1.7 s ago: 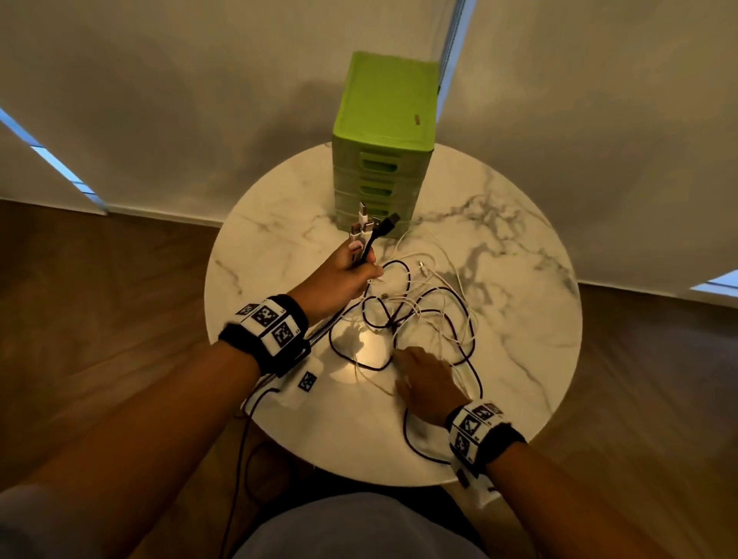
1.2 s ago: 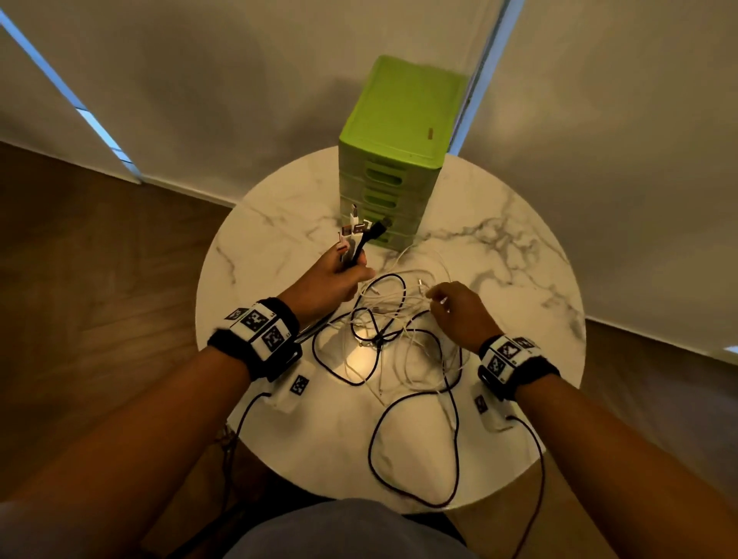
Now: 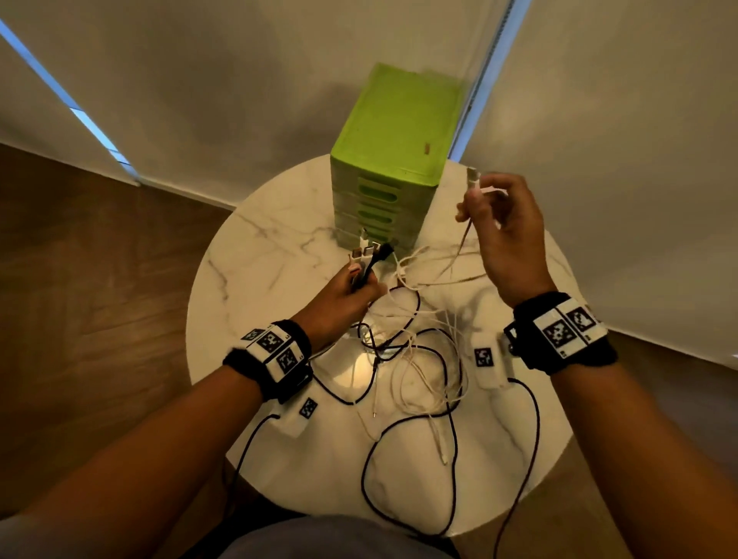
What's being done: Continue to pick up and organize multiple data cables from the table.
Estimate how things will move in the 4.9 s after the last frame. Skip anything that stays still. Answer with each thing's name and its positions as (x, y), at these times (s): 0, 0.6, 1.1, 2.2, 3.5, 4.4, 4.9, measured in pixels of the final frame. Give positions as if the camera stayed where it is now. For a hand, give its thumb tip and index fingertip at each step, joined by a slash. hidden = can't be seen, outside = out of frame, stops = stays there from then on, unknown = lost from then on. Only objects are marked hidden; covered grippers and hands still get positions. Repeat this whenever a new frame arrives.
bundle of data cables: (363, 270) (340, 260) (348, 270) (299, 235) (233, 255) (166, 203) (254, 264)
white USB cable: (461, 244) (369, 302) (369, 299) (348, 308) (281, 271) (315, 254) (291, 266)
left hand: (384, 285)/(373, 285) (369, 268)/(357, 280) (384, 265)/(379, 281) (321, 223)/(309, 259) (256, 234)/(270, 265) (196, 190)/(205, 204) (279, 250)/(290, 274)
right hand: (470, 192)/(474, 188) (371, 308)/(366, 317) (376, 294)/(366, 293) (374, 266)/(369, 280) (275, 281)/(281, 295) (361, 282)/(366, 310) (282, 276)/(291, 281)

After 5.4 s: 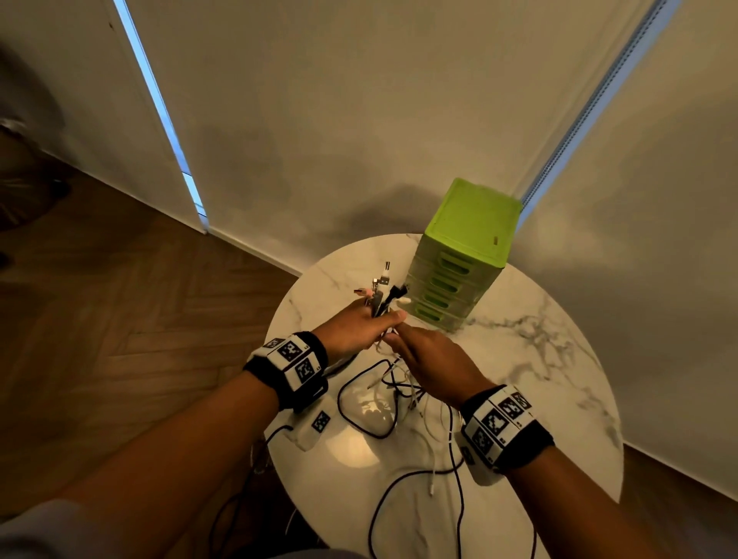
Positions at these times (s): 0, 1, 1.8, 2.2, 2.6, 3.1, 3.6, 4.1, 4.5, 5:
bundle of data cables: (378, 307) (325, 257) (325, 266) (208, 258) (139, 292) (157, 290) (118, 284) (136, 276) (160, 287) (182, 282)
white USB cable: (390, 340) (376, 319) (348, 311) (276, 270) (214, 354) (177, 356) (178, 353) (179, 305) (198, 328) hidden
left hand: (404, 308)/(397, 328) (342, 264)/(344, 270) (342, 270)/(350, 276) (230, 245)/(238, 262) (166, 270)/(167, 298) (186, 284)/(195, 276) (133, 258)/(148, 278) (149, 257)/(162, 281) (170, 267)/(200, 283) (216, 280)/(216, 282)
right hand: (388, 340)/(382, 335) (408, 341)/(403, 344) (352, 310)/(351, 318) (298, 278)/(297, 284) (246, 432)/(242, 410) (184, 320)/(181, 310) (243, 405)/(249, 361) (199, 307)/(195, 303) (216, 352)/(199, 326) (182, 315)/(167, 300)

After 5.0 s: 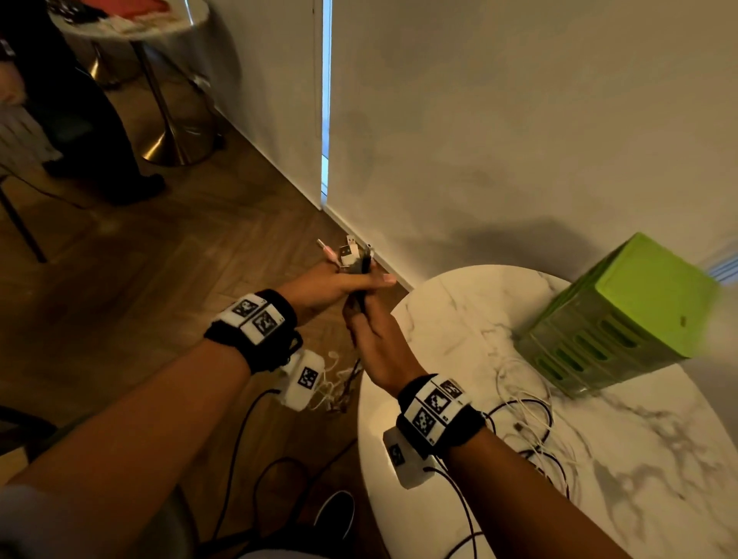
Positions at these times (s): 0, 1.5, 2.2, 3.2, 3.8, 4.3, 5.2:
bundle of data cables: (357, 272) (496, 313) (530, 389) (556, 402) (556, 398) (560, 394) (514, 313)
white USB cable: hidden hidden hidden (544, 478) (557, 464) (630, 431) (528, 418)
left hand: (390, 280)/(385, 280) (431, 376)/(427, 356) (571, 395)/(540, 425) (561, 404)/(561, 417) (564, 407)/(556, 403) (570, 392)/(571, 405) (528, 291)/(539, 307)
right hand: (350, 303)/(338, 284) (492, 310)/(502, 318) (456, 414)/(467, 419) (556, 490)/(543, 480) (568, 466)/(563, 465) (631, 437)/(631, 430) (529, 457)/(523, 481)

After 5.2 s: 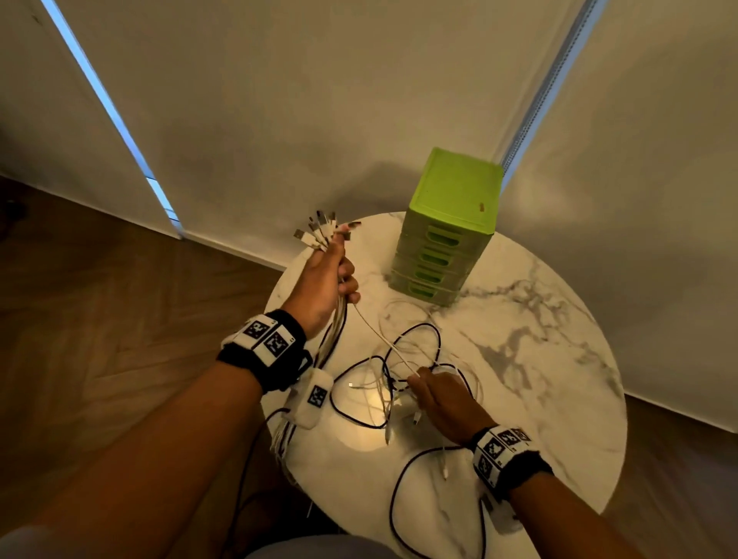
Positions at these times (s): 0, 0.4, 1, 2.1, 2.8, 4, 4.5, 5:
bundle of data cables: (334, 259) (336, 257) (326, 215) (329, 233) (377, 266) (273, 270) (162, 256) (146, 298)
white USB cable: (390, 343) (412, 289) (371, 318) (371, 328) (388, 317) (314, 337) (258, 298) (172, 378)
left hand: (338, 235)/(351, 245) (344, 235)/(355, 272) (323, 188)/(337, 218) (343, 218)/(346, 228) (405, 259)/(402, 278) (313, 270)/(301, 272) (185, 238)/(194, 240) (164, 274)/(159, 294)
right hand: (410, 375)/(415, 396) (419, 304)/(419, 328) (391, 359)/(392, 391) (385, 373)/(392, 405) (398, 280)/(381, 288) (325, 312)/(327, 297) (260, 319)/(265, 316) (233, 382)/(229, 356)

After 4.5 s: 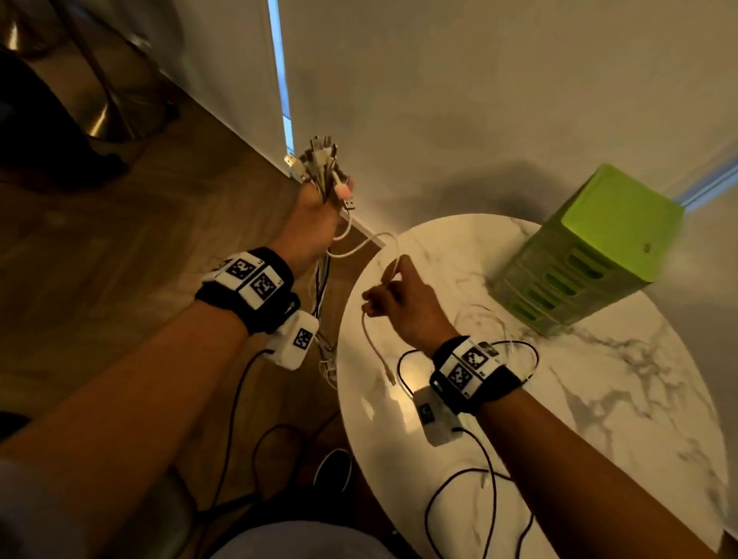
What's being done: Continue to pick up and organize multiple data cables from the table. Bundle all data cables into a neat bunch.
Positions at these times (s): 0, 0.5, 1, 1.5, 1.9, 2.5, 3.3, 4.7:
bundle of data cables: (323, 194) (296, 228) (292, 229) (308, 235) (290, 221) (335, 260) (337, 266) (397, 254)
white USB cable: (387, 263) (293, 307) (329, 280) (320, 288) (325, 300) hidden hidden hidden
left hand: (348, 184)/(355, 188) (318, 211)/(308, 228) (308, 213)/(301, 229) (326, 235)/(317, 246) (303, 203)/(299, 216) (370, 255)/(368, 254) (352, 190)/(359, 207) (388, 346)/(368, 342)
right hand: (381, 283)/(387, 282) (330, 329)/(332, 304) (347, 269)/(340, 265) (329, 257)/(329, 236) (356, 336)/(341, 336) (331, 271)/(321, 250) (329, 275)/(352, 285) (393, 214)/(395, 244)

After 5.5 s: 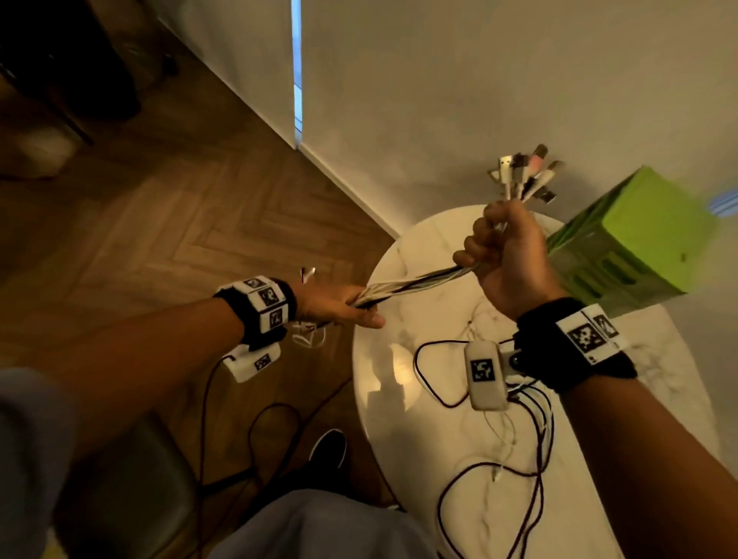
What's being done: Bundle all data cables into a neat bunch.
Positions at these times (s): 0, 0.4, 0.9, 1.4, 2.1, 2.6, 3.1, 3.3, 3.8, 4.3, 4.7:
bundle of data cables: (479, 256) (495, 287) (518, 306) (533, 332) (525, 339) (528, 343) (525, 333) (530, 320) (587, 329) (547, 293) (575, 318)
thin white cable: (513, 328) (513, 328) (513, 328) (513, 328) (513, 328) (513, 328) (648, 397) (706, 400) outside outside outside
left hand: (389, 325)/(377, 317) (510, 260)/(519, 274) (565, 308)/(531, 329) (565, 349)/(547, 339) (557, 349)/(540, 348) (557, 354)/(541, 357) (556, 346)/(544, 347) (559, 332)/(548, 333) (623, 348)/(643, 355) (588, 294)/(577, 302) (622, 322)/(607, 342)
right hand: (487, 214)/(502, 227) (477, 305)/(486, 302) (426, 340)/(435, 362) (508, 431)/(515, 422) (594, 398)/(607, 384) (504, 406)/(519, 395) (543, 392)/(543, 386) (613, 351)/(613, 362) (635, 339)/(606, 346) (612, 362)/(580, 363) (590, 344)/(575, 337)

